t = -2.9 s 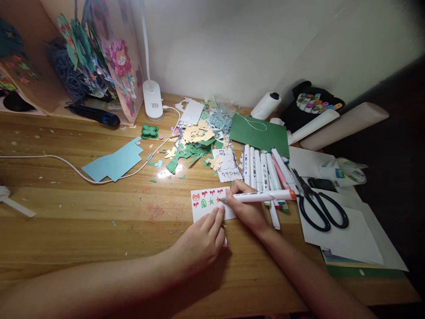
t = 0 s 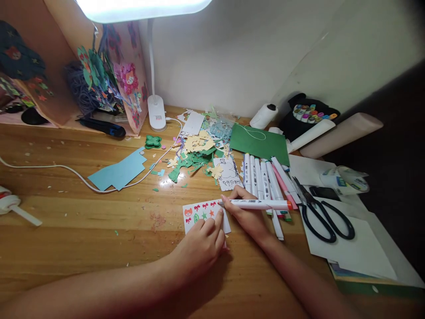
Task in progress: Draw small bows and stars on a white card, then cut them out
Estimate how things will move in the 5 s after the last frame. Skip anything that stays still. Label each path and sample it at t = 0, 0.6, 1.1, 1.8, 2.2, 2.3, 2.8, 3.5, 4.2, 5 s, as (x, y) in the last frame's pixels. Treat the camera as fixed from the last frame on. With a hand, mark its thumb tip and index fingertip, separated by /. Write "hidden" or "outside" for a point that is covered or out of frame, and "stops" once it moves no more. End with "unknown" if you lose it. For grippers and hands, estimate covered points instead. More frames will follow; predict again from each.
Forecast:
white marker with orange end: (256, 204) (256, 204) (258, 203) (258, 204) (258, 203) (258, 203) (259, 203) (257, 211) (253, 212) (258, 210)
right hand: (223, 196)/(233, 206) (223, 196)/(233, 205) (225, 195)/(235, 205) (224, 196)/(235, 206) (225, 195)/(236, 205) (225, 195)/(236, 206) (226, 194)/(237, 205) (221, 204)/(232, 213) (218, 206)/(229, 214) (224, 202)/(235, 212)

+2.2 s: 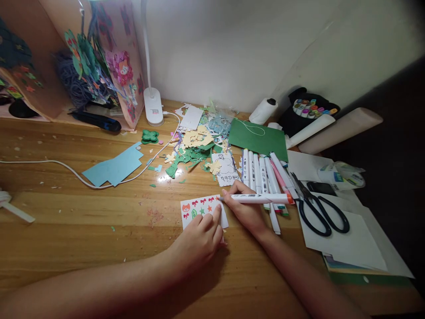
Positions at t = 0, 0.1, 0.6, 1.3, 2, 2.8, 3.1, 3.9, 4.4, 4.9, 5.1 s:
white marker with orange end: (256, 198) (256, 199) (257, 199) (255, 206) (251, 207) (256, 206) (257, 205) (252, 205) stops
left hand: (223, 239)/(215, 227) (224, 240)/(216, 226) (223, 240)/(216, 227) (217, 240)/(217, 232) (218, 241)/(217, 233) stops
right hand: (223, 190)/(234, 201) (223, 191)/(234, 201) (224, 189)/(234, 200) (219, 199)/(230, 209) (216, 202)/(227, 209) (222, 197)/(233, 207) (222, 198)/(234, 207) (219, 199)/(229, 208) stops

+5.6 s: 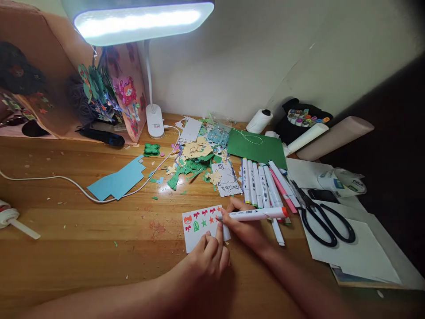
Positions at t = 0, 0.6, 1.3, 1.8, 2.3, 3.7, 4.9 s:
left hand: (220, 257)/(221, 244) (220, 257)/(222, 243) (219, 256)/(222, 242) (227, 275)/(222, 248) (227, 272)/(222, 245) (225, 261)/(221, 245) (228, 275)/(221, 247)

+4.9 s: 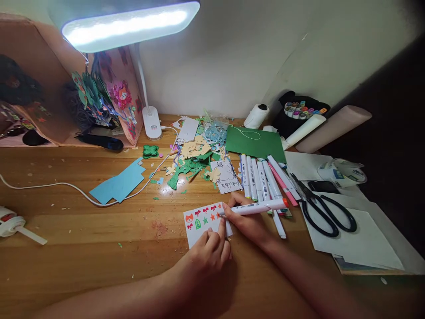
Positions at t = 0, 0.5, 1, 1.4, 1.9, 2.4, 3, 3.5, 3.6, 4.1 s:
white marker with orange end: (254, 208) (254, 209) (254, 209) (272, 199) (266, 212) (256, 210) stops
left hand: (231, 271)/(224, 243) (222, 253)/(223, 241) (222, 250)/(223, 239) (225, 253)/(224, 245) (228, 252)/(224, 244) stops
right hand: (222, 206)/(232, 213) (222, 204)/(232, 214) (224, 204)/(235, 213) (248, 190)/(248, 203) (231, 203)/(232, 204) (223, 206)/(234, 214) stops

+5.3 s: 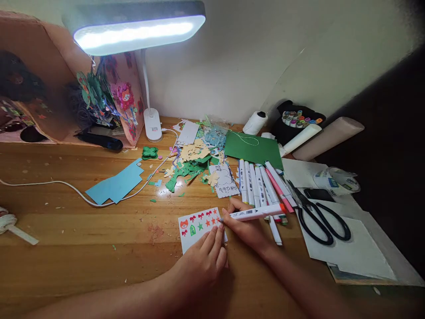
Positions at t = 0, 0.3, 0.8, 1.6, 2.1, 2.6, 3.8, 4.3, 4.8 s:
white marker with orange end: (252, 214) (253, 214) (254, 213) (254, 213) (266, 214) (269, 201) (257, 213) stops
right hand: (221, 210)/(231, 219) (222, 209)/(232, 218) (222, 209)/(232, 218) (223, 208)/(233, 216) (233, 202)/(240, 214) (246, 203)/(247, 191) (223, 209)/(233, 217) stops

